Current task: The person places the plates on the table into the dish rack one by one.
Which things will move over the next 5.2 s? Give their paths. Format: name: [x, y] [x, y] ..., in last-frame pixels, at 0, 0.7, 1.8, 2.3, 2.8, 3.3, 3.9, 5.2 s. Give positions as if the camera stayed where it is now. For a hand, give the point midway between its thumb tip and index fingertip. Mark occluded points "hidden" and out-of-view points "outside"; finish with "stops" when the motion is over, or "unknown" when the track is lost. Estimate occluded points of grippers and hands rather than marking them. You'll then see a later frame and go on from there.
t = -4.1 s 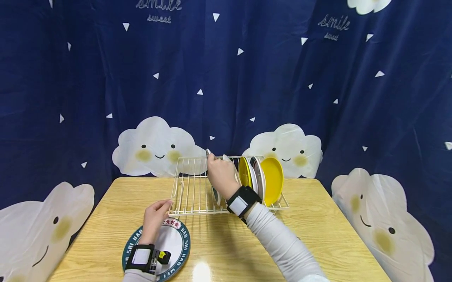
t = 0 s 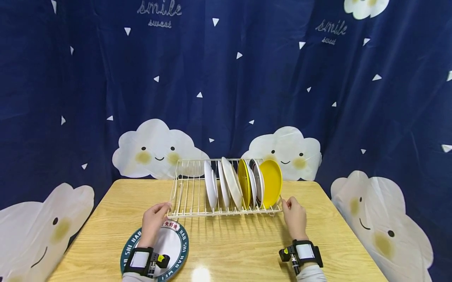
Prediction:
white plate with lettered teal rim: [155, 251] [155, 251] [160, 257] [182, 261] [189, 252] [200, 236] [209, 237] [241, 201]
left hand: [171, 202] [142, 222] [135, 251] [159, 247] [166, 237] [171, 227] [181, 230] [172, 199]
right hand: [287, 204] [287, 204] [287, 203] [287, 203] [289, 206] [247, 222] [238, 232] [270, 208]

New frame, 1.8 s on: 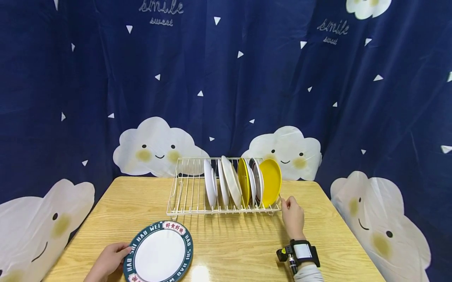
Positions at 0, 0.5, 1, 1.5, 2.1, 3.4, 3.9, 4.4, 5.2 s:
white plate with lettered teal rim: [159, 254] [181, 259] [187, 250] [199, 234] [208, 235] [240, 200] [212, 168] [198, 171] [200, 184]
left hand: [134, 248] [158, 244] [165, 234] [170, 225] [180, 227] [172, 196] stops
right hand: [286, 202] [286, 202] [288, 205] [246, 221] [236, 230] [269, 207] [234, 169] [207, 160] [200, 172]

